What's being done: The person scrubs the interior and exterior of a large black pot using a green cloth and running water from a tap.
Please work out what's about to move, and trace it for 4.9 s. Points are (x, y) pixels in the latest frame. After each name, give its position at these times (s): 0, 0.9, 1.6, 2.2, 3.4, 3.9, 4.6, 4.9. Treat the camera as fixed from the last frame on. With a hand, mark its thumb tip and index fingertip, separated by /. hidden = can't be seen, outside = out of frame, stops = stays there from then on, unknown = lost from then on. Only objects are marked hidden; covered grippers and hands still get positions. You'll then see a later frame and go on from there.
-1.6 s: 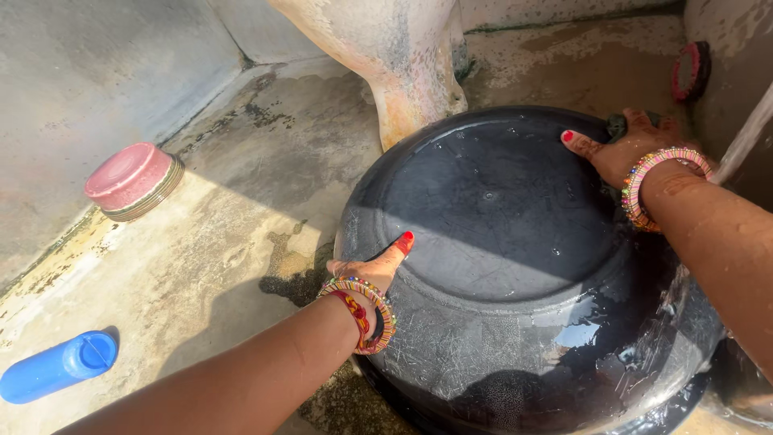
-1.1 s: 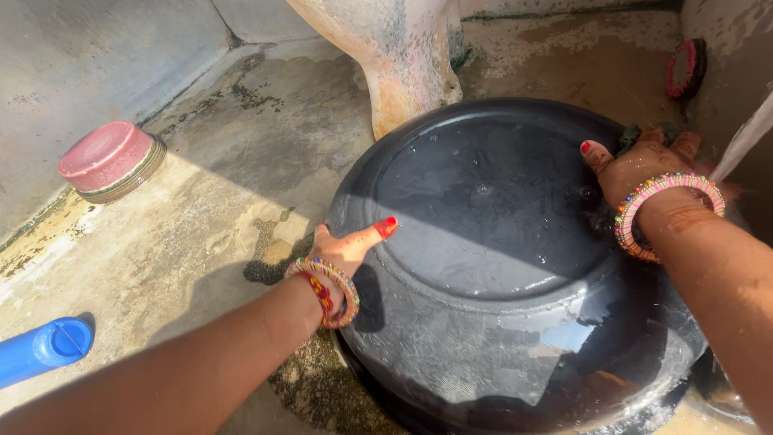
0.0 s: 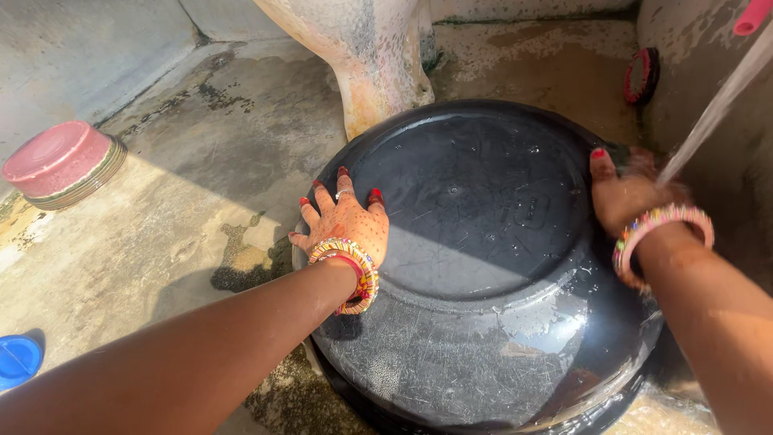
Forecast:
large black pot: (486, 263) (490, 261) (491, 266) (462, 268) (466, 267) (482, 263) (469, 273) (476, 268)
green cloth: (634, 163) (568, 111) (587, 131) (634, 233) (654, 233) (554, 114) (657, 233) (567, 120)
left hand: (375, 199)/(339, 174) (373, 192)/(304, 169) (359, 205)/(290, 225) (363, 174)/(312, 164) (450, 187)/(424, 152) (464, 199)/(430, 163) (491, 195)/(477, 153) (491, 202)/(475, 160)
right hand: (598, 150)/(640, 145) (525, 131)/(575, 87) (550, 144)/(591, 117) (536, 229)/(548, 183) (555, 202)/(563, 161) (560, 116)/(563, 108) (571, 224)/(582, 176) (530, 161)/(516, 129)

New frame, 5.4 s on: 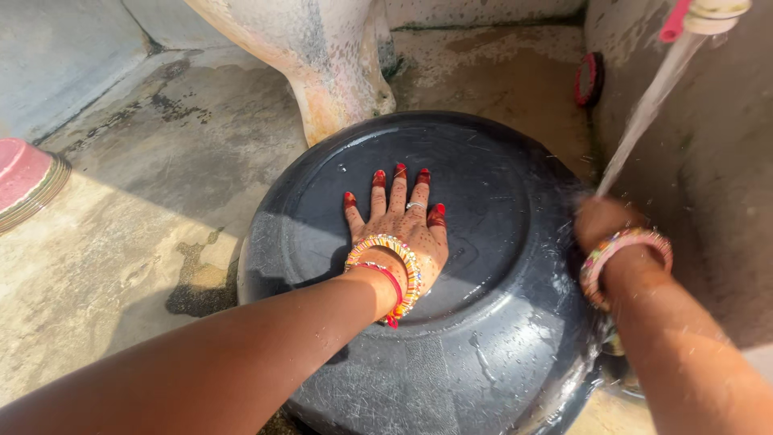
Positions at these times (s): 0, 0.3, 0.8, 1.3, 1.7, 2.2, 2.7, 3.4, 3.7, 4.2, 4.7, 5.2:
large black pot: (420, 275) (419, 271) (428, 276) (412, 254) (415, 262) (427, 272) (415, 260) (426, 260) (439, 263) (415, 271) (432, 262) (417, 285)
green cloth: (559, 179) (589, 206) (484, 214) (510, 118) (520, 169) (433, 103) (554, 155) (430, 197) (336, 303) (500, 266) (350, 203) (486, 308)
left hand: (436, 214)/(420, 171) (445, 203)/(425, 165) (503, 210)/(481, 150) (532, 147)/(522, 117) (616, 197)/(603, 184) (423, 126)/(420, 122) (568, 238)/(578, 193) (305, 184)/(270, 177) (280, 181)/(289, 195) (350, 195)/(320, 183) (303, 176)/(294, 183) (357, 206)/(344, 205)
right hand: (597, 192)/(607, 198) (572, 204)/(594, 210) (526, 146)/(533, 121) (571, 150)/(583, 143) (638, 173)/(652, 154) (621, 180)/(632, 159) (627, 182)/(631, 168) (389, 167)/(391, 126) (308, 285)/(258, 279) (484, 238)/(467, 230) (305, 209)/(306, 166) (484, 256)/(465, 262)

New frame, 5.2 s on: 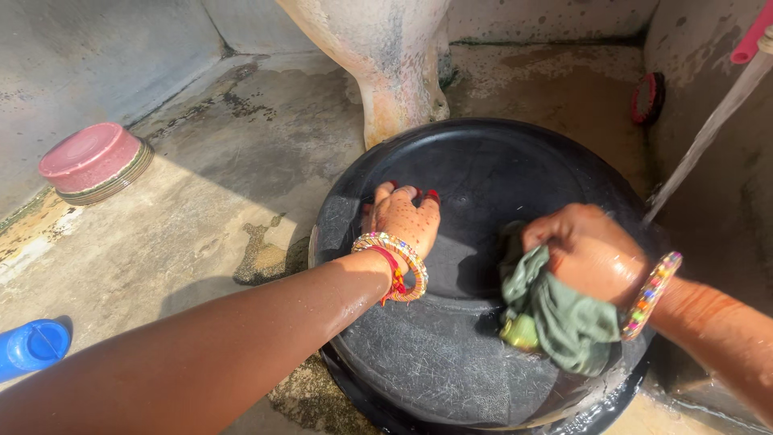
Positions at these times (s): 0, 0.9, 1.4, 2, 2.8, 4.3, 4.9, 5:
large black pot: (483, 275) (484, 261) (500, 271) (489, 282) (489, 277) (489, 263) (497, 267) (495, 272)
green cloth: (553, 302) (564, 214) (389, 232) (582, 231) (602, 214) (648, 262) (587, 203) (592, 208)
left hand: (433, 196)/(416, 196) (474, 205)/(440, 165) (443, 198)/(412, 175) (490, 240)/(462, 197) (401, 230)/(321, 212) (605, 279)/(563, 206) (543, 233)/(530, 207) (545, 233)/(532, 208)
right hand: (555, 252)/(534, 258) (549, 169)/(577, 162) (407, 257)/(386, 236) (626, 190)/(636, 186) (573, 207)/(669, 175) (644, 239)/(709, 251) (581, 164)/(616, 140) (610, 169)/(640, 156)

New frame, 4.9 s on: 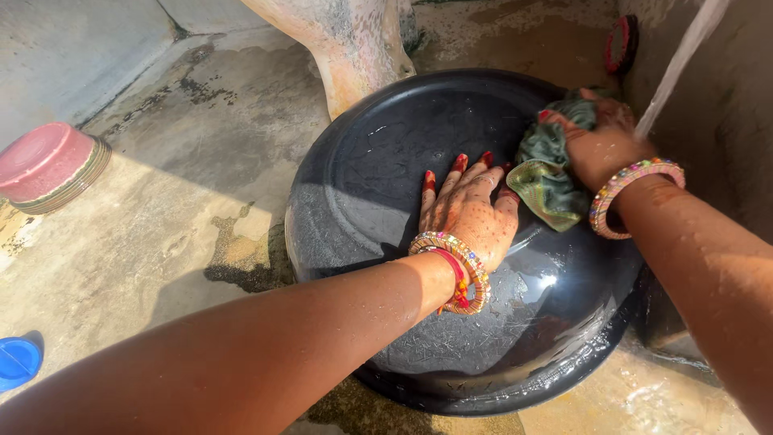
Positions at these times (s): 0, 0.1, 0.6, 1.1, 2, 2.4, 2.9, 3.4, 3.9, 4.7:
large black pot: (465, 236) (463, 240) (453, 242) (473, 234) (459, 250) (458, 245) (443, 250) (451, 247) (449, 238) (453, 239)
green cloth: (556, 160) (563, 164) (578, 207) (540, 142) (535, 177) (540, 180) (545, 237) (609, 195) (581, 186) (615, 203)
left hand: (507, 194)/(494, 169) (509, 194)/(496, 170) (505, 181)/(490, 158) (494, 158)/(473, 149) (374, 199)/(290, 154) (353, 190)/(279, 208) (338, 168)/(292, 160) (543, 214)/(521, 165) (527, 215)/(526, 158) (522, 205)/(512, 161)
right hand: (546, 118)/(582, 89) (577, 120)/(609, 104) (576, 202)/(655, 194) (518, 126)/(568, 80) (543, 150)/(625, 150) (545, 154)/(621, 156) (515, 230)/(616, 205) (649, 166)/(614, 173) (554, 183)/(624, 160) (644, 188)/(663, 226)

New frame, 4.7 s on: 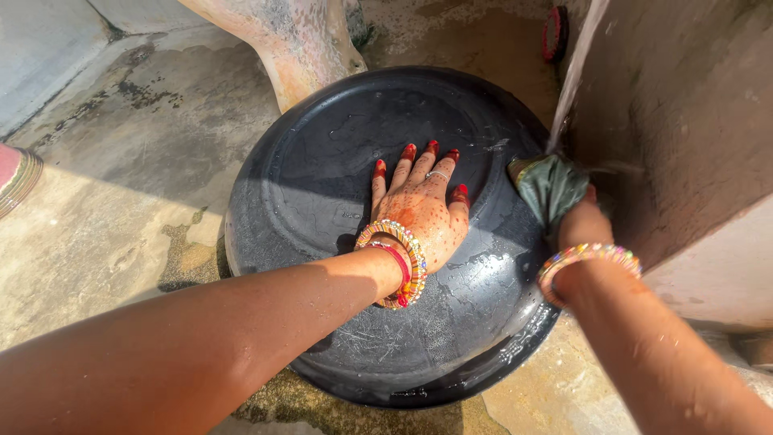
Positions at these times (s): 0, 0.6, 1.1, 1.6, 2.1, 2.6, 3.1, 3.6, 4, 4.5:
large black pot: (396, 232) (408, 227) (393, 229) (381, 219) (381, 219) (398, 212) (385, 220) (385, 220) (394, 227) (404, 230)
green cloth: (551, 187) (487, 131) (525, 186) (475, 75) (486, 107) (391, 93) (493, 128) (491, 118) (447, 124) (392, 217)
left hand: (458, 195)/(448, 153) (464, 191)/(452, 171) (460, 153)/(445, 131) (446, 1)/(434, 33) (513, 149)/(512, 92) (363, 80)/(349, 64) (537, 175)/(535, 141) (569, 127)/(565, 121) (411, 95)/(394, 87) (384, 220)/(366, 197)
right hand: (572, 172)/(594, 206) (496, 92)/(532, 82) (543, 170)/(564, 162) (465, 11)/(489, 16) (559, 116)/(565, 106) (532, 123)/(549, 138) (594, 134)/(616, 122) (591, 132)/(602, 124) (536, 143)/(551, 142) (521, 152)/(559, 141)

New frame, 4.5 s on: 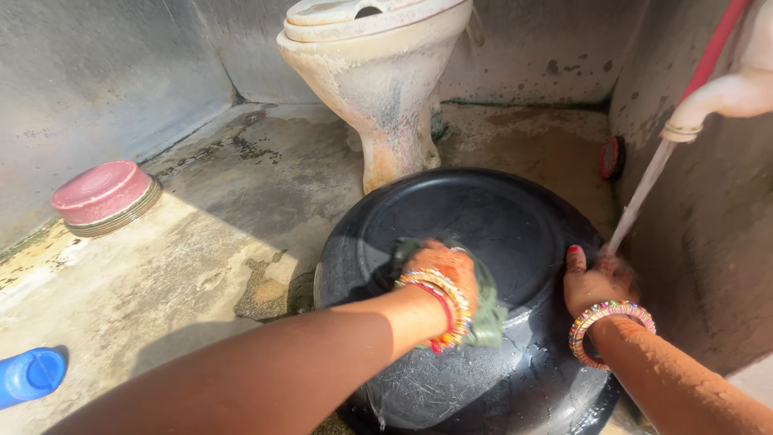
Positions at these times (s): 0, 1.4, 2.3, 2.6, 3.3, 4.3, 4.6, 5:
large black pot: (465, 302) (477, 285) (468, 312) (456, 315) (459, 265) (449, 294) (452, 311) (452, 311)
green cloth: (465, 290) (488, 205) (514, 325) (564, 249) (480, 181) (530, 282) (530, 282) (521, 285)
left hand: (460, 291)/(444, 269) (367, 215)/(345, 219) (389, 251)/(376, 248) (490, 276)/(478, 256) (359, 233)/(351, 229) (365, 241)/(345, 232) (487, 247)/(473, 224) (489, 268)/(472, 234)
right hand: (576, 254)/(609, 251) (439, 207)/(461, 172) (537, 325)/(489, 332) (549, 255)/(589, 216) (470, 196)/(492, 173) (573, 245)/(566, 246) (560, 217)/(555, 226) (507, 226)/(512, 238)

